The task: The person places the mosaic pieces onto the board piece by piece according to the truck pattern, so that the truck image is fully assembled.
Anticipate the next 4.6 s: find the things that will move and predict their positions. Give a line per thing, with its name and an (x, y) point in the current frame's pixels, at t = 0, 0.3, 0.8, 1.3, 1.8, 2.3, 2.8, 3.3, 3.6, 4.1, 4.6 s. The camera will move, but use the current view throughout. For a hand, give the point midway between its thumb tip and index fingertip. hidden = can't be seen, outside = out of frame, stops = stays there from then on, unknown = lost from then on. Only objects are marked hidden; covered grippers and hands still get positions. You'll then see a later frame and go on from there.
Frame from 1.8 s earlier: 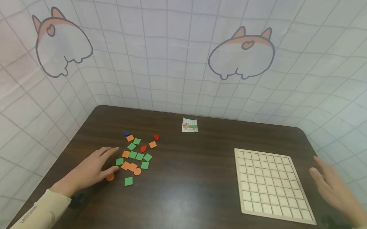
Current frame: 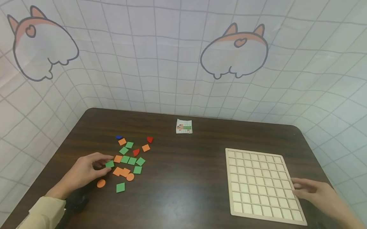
wooden grid board: (263, 184) (257, 183) (245, 181) (236, 179) (225, 178) (217, 176) (211, 176) (200, 176) (197, 175) stops
green square tile: (110, 164) (111, 161) (118, 156) (137, 152) (156, 152) (173, 156) (183, 156) (193, 156) (199, 158) (213, 167) (219, 173)
left hand: (115, 162) (116, 160) (123, 155) (140, 152) (159, 152) (176, 156) (185, 156) (195, 156) (200, 158) (213, 165) (220, 171)
right hand: (288, 181) (282, 180) (270, 179) (261, 178) (251, 176) (244, 176) (238, 175) (229, 174) (226, 175) stops

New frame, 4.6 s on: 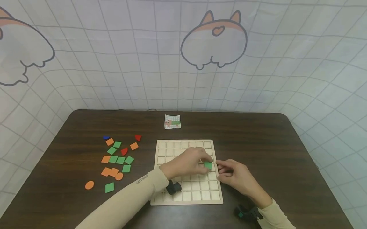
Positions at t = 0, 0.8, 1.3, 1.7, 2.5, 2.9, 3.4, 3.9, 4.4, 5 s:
left hand: (209, 163) (212, 165) (212, 164) (210, 163) (177, 153) (151, 148) (126, 142) (116, 146) stops

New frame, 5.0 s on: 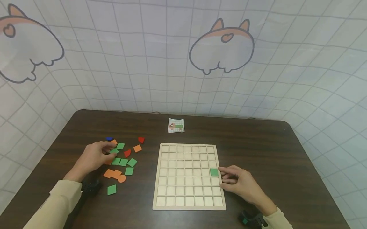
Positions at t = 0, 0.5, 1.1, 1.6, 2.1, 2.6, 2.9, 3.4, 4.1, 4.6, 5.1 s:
green square tile: (114, 151) (113, 149) (120, 149) (129, 149) (142, 149) (157, 152) (163, 154) (168, 156) (187, 165) (198, 170) (206, 174)
left hand: (119, 149) (119, 147) (124, 147) (133, 148) (145, 149) (160, 151) (165, 152) (171, 156) (189, 163) (200, 167) (208, 172)

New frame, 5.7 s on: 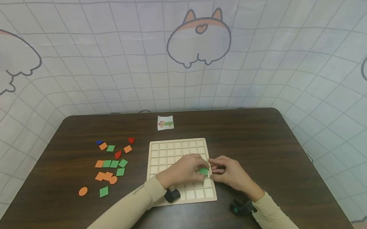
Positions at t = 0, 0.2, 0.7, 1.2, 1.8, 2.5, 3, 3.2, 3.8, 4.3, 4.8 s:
left hand: (205, 169) (206, 169) (207, 171) (207, 171) (205, 170) (170, 155) (137, 152) (126, 154) (113, 158) stops

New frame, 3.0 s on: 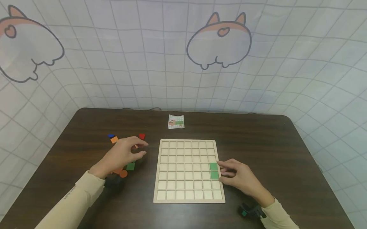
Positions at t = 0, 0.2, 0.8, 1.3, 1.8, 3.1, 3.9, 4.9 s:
green square tile: (119, 157) (119, 157) (119, 157) (118, 157) (117, 156) (140, 147) (174, 153) (205, 166)
left hand: (148, 149) (137, 149) (124, 152) (124, 155) (123, 155) (144, 147) (177, 153) (207, 165)

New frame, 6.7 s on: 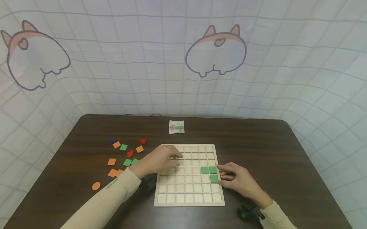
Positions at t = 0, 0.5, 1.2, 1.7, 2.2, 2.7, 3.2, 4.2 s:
green square tile: (127, 162) (127, 162) (127, 162) (127, 162) (127, 163) (126, 163) (129, 159) (160, 162)
left hand: (180, 159) (148, 151) (131, 159) (131, 161) (131, 162) (131, 162) (133, 159) (162, 161)

